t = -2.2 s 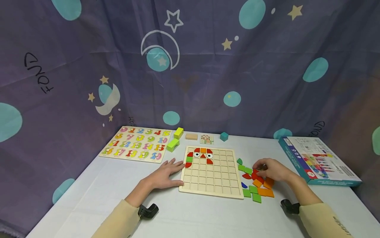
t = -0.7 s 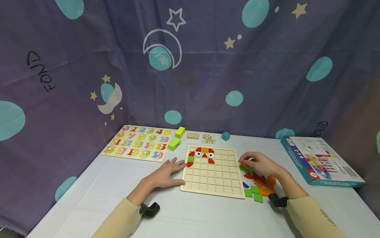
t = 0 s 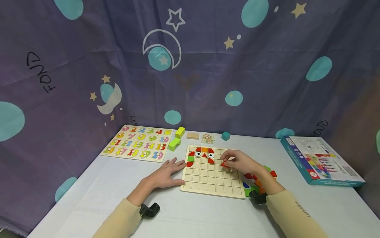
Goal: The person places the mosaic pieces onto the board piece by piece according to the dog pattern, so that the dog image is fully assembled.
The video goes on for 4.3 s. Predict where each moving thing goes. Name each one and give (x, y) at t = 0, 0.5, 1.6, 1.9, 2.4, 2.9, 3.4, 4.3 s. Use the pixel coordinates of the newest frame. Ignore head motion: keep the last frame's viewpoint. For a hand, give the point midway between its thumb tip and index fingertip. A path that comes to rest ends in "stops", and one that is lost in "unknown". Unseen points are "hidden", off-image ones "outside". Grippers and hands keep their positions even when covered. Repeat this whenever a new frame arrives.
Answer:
red quarter-circle mosaic piece: (224, 165) (220, 162) (212, 166) stops
right hand: (227, 163) (223, 165) (218, 165) (217, 166) (215, 166) (215, 166) (224, 161) (256, 173)

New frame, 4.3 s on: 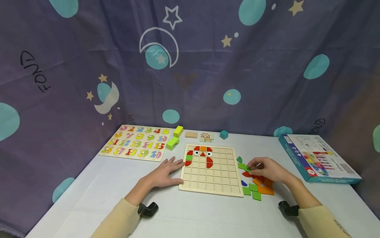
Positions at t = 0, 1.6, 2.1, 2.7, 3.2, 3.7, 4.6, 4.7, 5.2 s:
red quarter-circle mosaic piece: (246, 174) (232, 165) (218, 161) (203, 156) (196, 157) stops
right hand: (254, 172) (235, 164) (223, 159) (208, 155) (201, 156) (201, 159) (223, 154) (227, 154) (245, 164)

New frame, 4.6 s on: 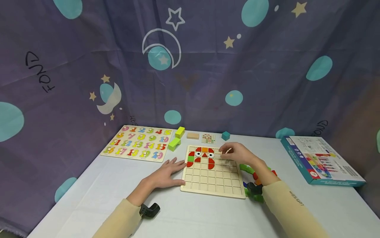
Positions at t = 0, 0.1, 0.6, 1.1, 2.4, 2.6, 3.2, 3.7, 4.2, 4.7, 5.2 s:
red quarter-circle mosaic piece: (255, 176) (255, 176) (255, 176) (256, 176) (254, 174) (251, 172) (224, 167) (205, 163) (197, 165) stops
right hand: (225, 155) (229, 155) (247, 166) (260, 176) (259, 176) (254, 173) (228, 166) (209, 162) (202, 164) stops

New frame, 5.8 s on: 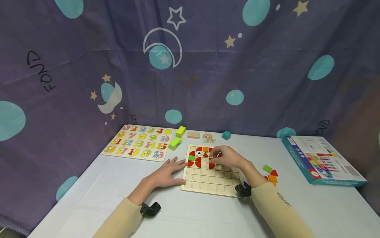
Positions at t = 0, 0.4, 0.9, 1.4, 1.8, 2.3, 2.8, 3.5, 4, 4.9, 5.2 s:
orange square mosaic piece: (261, 183) (261, 183) (261, 183) (261, 183) (261, 183) (260, 182) (246, 173) (214, 164) (205, 164) stops
right hand: (216, 161) (233, 161) (256, 171) (264, 184) (264, 185) (263, 181) (249, 171) (219, 162) (210, 162) (217, 158) (228, 159)

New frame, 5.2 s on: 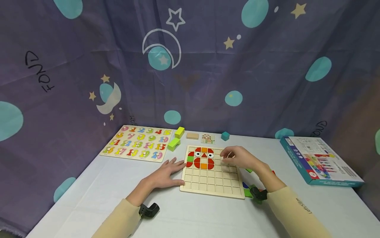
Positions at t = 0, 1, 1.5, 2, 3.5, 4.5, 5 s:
orange square mosaic piece: hidden hidden (271, 179) (271, 179) (246, 175) stops
green square mosaic piece: (249, 170) (249, 170) (249, 170) (249, 170) (249, 170) (252, 169) (236, 168)
right hand: (227, 160) (270, 177) (275, 180) (275, 180) (253, 170) (255, 170) (240, 165)

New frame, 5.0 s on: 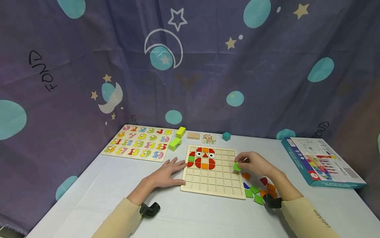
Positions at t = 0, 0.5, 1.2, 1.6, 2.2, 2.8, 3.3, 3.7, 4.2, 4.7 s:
green square mosaic piece: (237, 168) (211, 169) (204, 172) stops
green square mosaic piece: hidden hidden hidden hidden (242, 164) (236, 164) (209, 173) (204, 179) stops
right hand: (241, 166) (215, 167) (210, 171) (229, 162) (246, 166) (241, 163) (214, 172) (208, 177) (213, 177) (239, 176)

